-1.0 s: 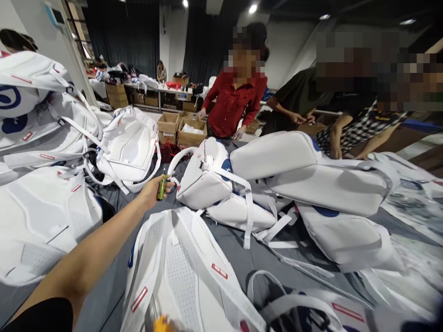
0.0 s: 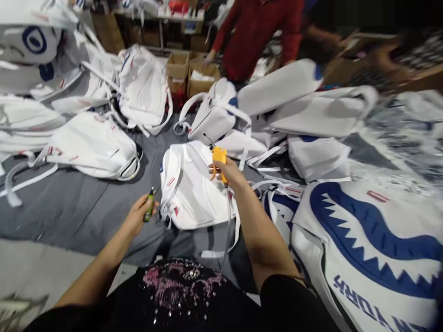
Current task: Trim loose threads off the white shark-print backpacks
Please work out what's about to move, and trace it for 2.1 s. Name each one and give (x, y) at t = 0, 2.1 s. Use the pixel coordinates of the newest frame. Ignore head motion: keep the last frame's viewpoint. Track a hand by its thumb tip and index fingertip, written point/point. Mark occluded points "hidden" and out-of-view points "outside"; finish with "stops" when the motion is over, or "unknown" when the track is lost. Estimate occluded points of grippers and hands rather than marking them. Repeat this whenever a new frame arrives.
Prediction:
orange air blow gun: (219, 160) outside
left hand: (156, 202)/(155, 196) (120, 285)/(117, 280)
right hand: (213, 165)/(215, 162) outside

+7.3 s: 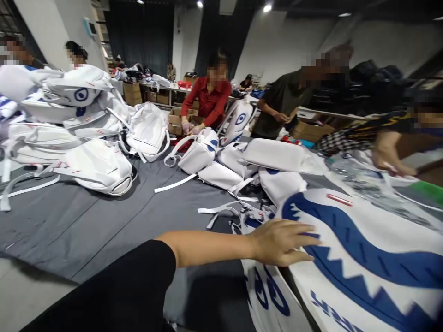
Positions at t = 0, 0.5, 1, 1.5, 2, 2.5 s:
orange air blow gun: hidden hidden hidden (139, 202) (126, 194) (152, 174)
white shark-print backpack: (367, 263) (303, 247) (260, 237) stops
white shark-print backpack: (97, 168) (77, 154) (92, 175) (104, 192) (89, 185) (83, 172)
left hand: (303, 253)/(308, 240) (129, 173)/(119, 169) (131, 235)/(136, 233) (105, 212)/(99, 200) (98, 206)/(105, 214) (107, 211)/(108, 201)

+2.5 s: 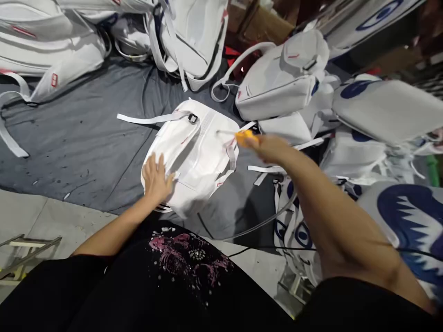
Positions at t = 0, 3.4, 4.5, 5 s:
orange air blow gun: (246, 139) (184, 233) (205, 227) (212, 229)
white shark-print backpack: (192, 157) (229, 188) (225, 188) (283, 234)
left hand: (176, 179)/(169, 164) (179, 209)/(193, 194) (174, 184)/(179, 176) (249, 232)/(238, 226)
right hand: (236, 148)/(243, 159) (182, 240)/(183, 240) (206, 232)/(201, 228) unknown

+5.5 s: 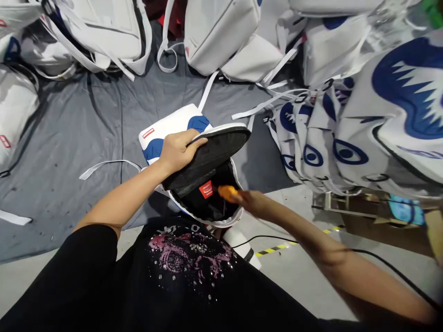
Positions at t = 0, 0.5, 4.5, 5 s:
orange air blow gun: (229, 194) (238, 206) (299, 153) hidden
white shark-print backpack: (190, 161) (188, 160) (440, 38) (440, 38)
white shark-print backpack: (104, 32) (104, 32) (104, 32) outside
left hand: (210, 141)/(201, 147) (195, 134)/(190, 145) (210, 105)/(201, 98) (147, 75)/(141, 62)
right hand: (225, 196)/(228, 199) (234, 204)/(243, 216) (289, 157)/(278, 164) unknown

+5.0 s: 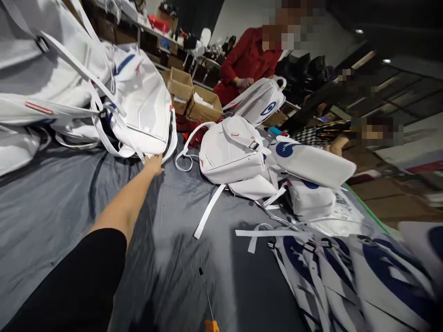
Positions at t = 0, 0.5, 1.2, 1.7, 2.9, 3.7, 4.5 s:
orange air blow gun: hidden hidden (205, 329) (171, 331) outside outside outside
white shark-print backpack: (141, 111) (137, 229) outside outside outside outside (128, 331)
left hand: (163, 169)/(162, 157) (166, 304)/(165, 301) outside outside outside outside outside

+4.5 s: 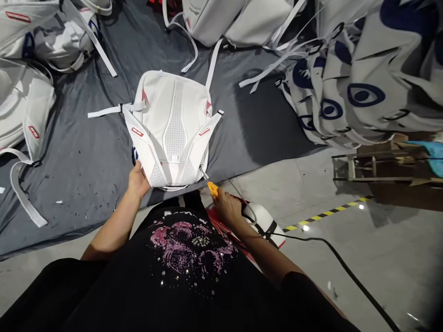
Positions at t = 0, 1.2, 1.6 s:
orange air blow gun: (213, 190) (216, 176) (209, 205)
white shark-print backpack: (173, 129) (177, 120) (177, 120)
left hand: (140, 159)/(152, 155) (159, 147)/(163, 144) (161, 150)/(169, 147)
right hand: (212, 195)/(219, 194) (215, 180)/(218, 181) (210, 210)/(212, 210)

